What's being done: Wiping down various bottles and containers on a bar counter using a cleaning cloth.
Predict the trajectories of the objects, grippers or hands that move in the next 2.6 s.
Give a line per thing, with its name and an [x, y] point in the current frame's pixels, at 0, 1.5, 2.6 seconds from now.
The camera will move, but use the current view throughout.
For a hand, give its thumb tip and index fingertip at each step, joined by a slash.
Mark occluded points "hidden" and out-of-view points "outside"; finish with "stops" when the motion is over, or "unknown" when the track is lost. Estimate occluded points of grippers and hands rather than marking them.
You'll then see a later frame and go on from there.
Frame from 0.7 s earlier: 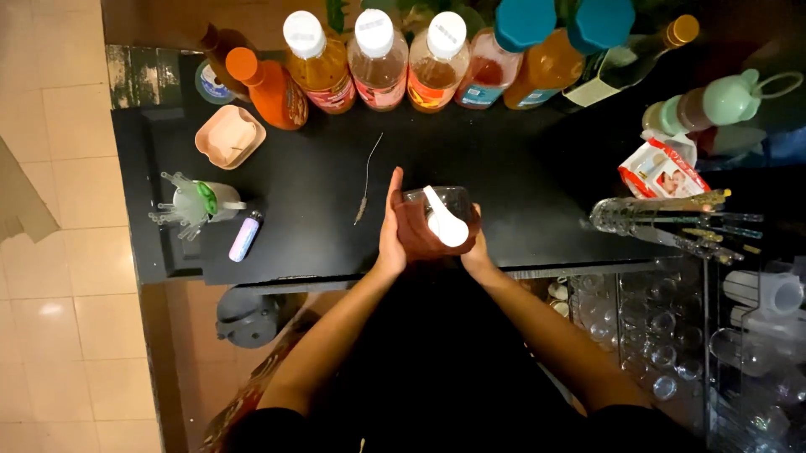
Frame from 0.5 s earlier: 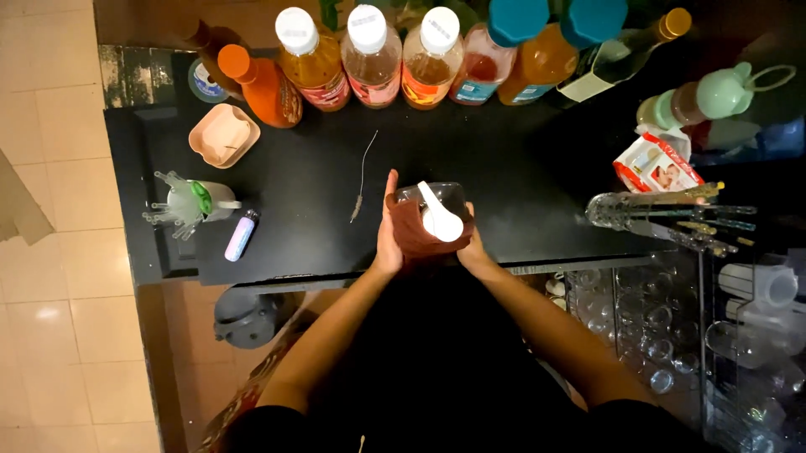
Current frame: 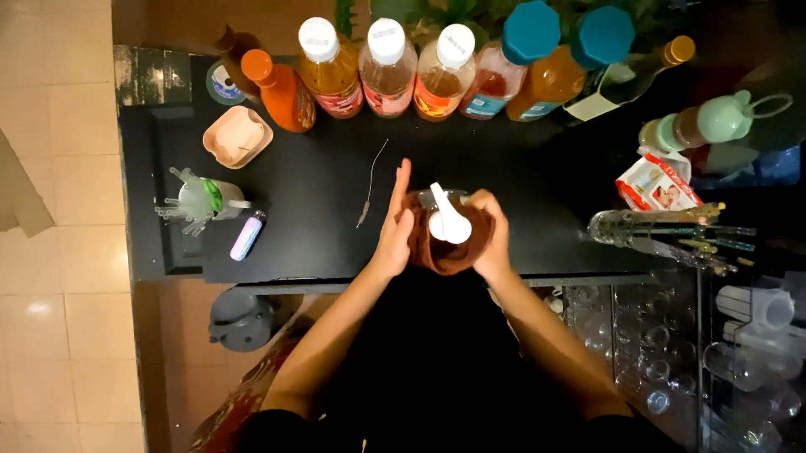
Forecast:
brown cleaning cloth: [443, 255] [427, 223] [417, 239]
left hand: [410, 213]/[399, 166] [357, 171]/[378, 137] [389, 231]/[383, 187]
right hand: [458, 218]/[469, 215] [508, 189]/[522, 173] [477, 239]/[466, 222]

